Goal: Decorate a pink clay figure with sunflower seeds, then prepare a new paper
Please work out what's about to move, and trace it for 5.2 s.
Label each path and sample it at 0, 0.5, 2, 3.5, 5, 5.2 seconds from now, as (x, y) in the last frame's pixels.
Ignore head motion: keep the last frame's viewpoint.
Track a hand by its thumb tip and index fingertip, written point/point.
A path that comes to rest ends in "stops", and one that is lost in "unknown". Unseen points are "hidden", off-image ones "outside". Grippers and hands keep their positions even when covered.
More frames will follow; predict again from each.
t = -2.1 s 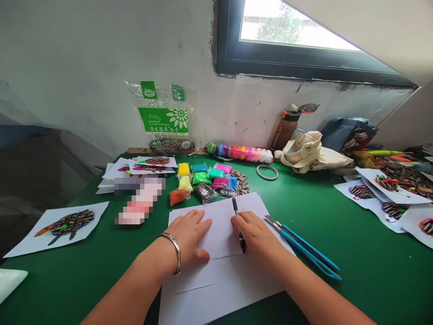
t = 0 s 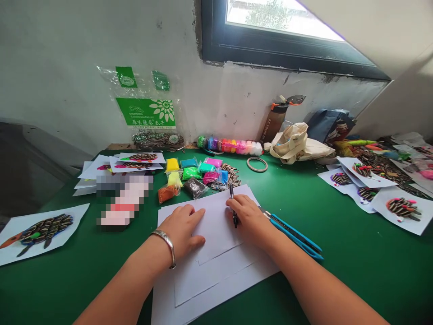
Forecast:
black pen: (233, 205) (234, 206) (230, 208) (241, 201) hidden (240, 196)
left hand: (201, 238)/(205, 216) (195, 222)/(201, 217) (201, 242)/(205, 227) (187, 213)/(194, 210) (220, 265)/(222, 223) (219, 262)/(221, 224)
right hand: (233, 212)/(226, 208) (235, 214)/(226, 209) (228, 209)/(220, 199) (236, 195)/(229, 195) unknown

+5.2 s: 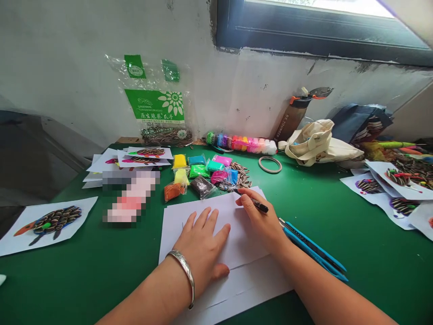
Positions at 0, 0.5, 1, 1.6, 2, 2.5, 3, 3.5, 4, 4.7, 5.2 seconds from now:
black pen: (252, 200) (257, 198) (261, 196) (259, 211) (251, 226) (243, 229) (241, 229) (242, 227) (246, 221) (261, 211) (255, 213)
right hand: (243, 195)/(238, 192) (249, 193)/(242, 190) (263, 187)/(246, 186) (246, 202)/(240, 204) (231, 223)/(228, 225) (224, 230)/(220, 231) (224, 230)/(219, 231) (225, 227)/(220, 230) (230, 218)/(226, 220) (243, 207)/(240, 209) (238, 211)/(235, 212)

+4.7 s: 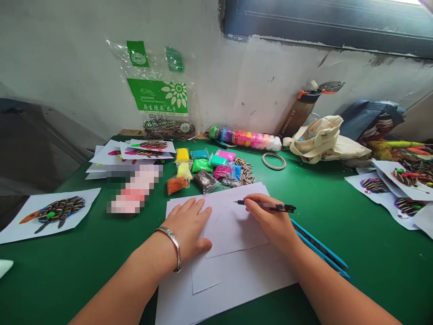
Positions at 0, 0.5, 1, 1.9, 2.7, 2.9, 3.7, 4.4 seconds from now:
black pen: (265, 206) (259, 208) (262, 206) (275, 204) (253, 223) (250, 225) (266, 212) (274, 202)
right hand: (246, 201)/(243, 204) (242, 206)/(238, 207) (246, 203)/(243, 207) (261, 207)/(262, 214) (236, 225)/(230, 228) (236, 225)/(230, 229) (254, 219)/(255, 225) (263, 208)/(264, 214)

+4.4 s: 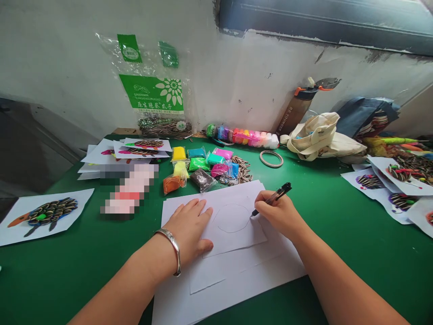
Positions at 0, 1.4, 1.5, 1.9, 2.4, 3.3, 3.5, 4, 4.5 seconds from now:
black pen: (271, 200) (273, 198) (273, 199) (254, 222) (245, 229) (239, 233) (243, 230) (239, 233) (243, 230)
right hand: (260, 206)/(261, 212) (260, 204)/(262, 210) (260, 204)/(262, 210) (237, 220)/(232, 221) (226, 227)/(219, 226) (221, 231)/(214, 230) (223, 229)/(216, 227) (221, 232)/(214, 229) (224, 231)/(219, 232)

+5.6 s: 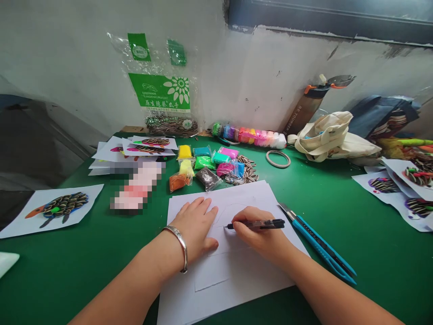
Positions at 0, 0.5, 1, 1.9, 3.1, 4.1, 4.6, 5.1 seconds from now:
black pen: (255, 225) (263, 220) (273, 237) (274, 236) (278, 233) (288, 226) (285, 224) (283, 225)
right hand: (239, 224)/(232, 229) (245, 220)/(239, 225) (253, 232)/(247, 237) (253, 231)/(249, 237) (256, 230)/(253, 238) (264, 224)/(262, 233) stops

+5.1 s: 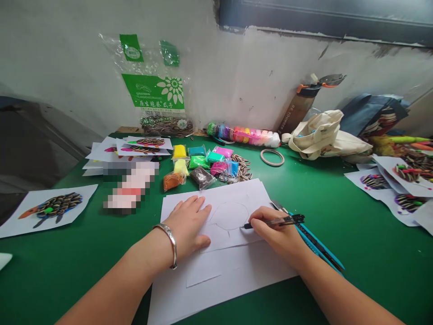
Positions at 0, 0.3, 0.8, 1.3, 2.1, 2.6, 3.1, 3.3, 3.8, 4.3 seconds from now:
black pen: (273, 222) (275, 220) (273, 221) (274, 222) (274, 220) (273, 222) (273, 220) (273, 220) (272, 221) (280, 212)
right hand: (255, 221)/(253, 229) (256, 220)/(254, 230) (255, 220)/(253, 229) (257, 223)/(256, 232) (256, 221)/(254, 229) (256, 222)/(256, 231) (256, 221)/(255, 230) (256, 221)/(256, 230) (255, 220)/(254, 229) (262, 203)/(255, 195)

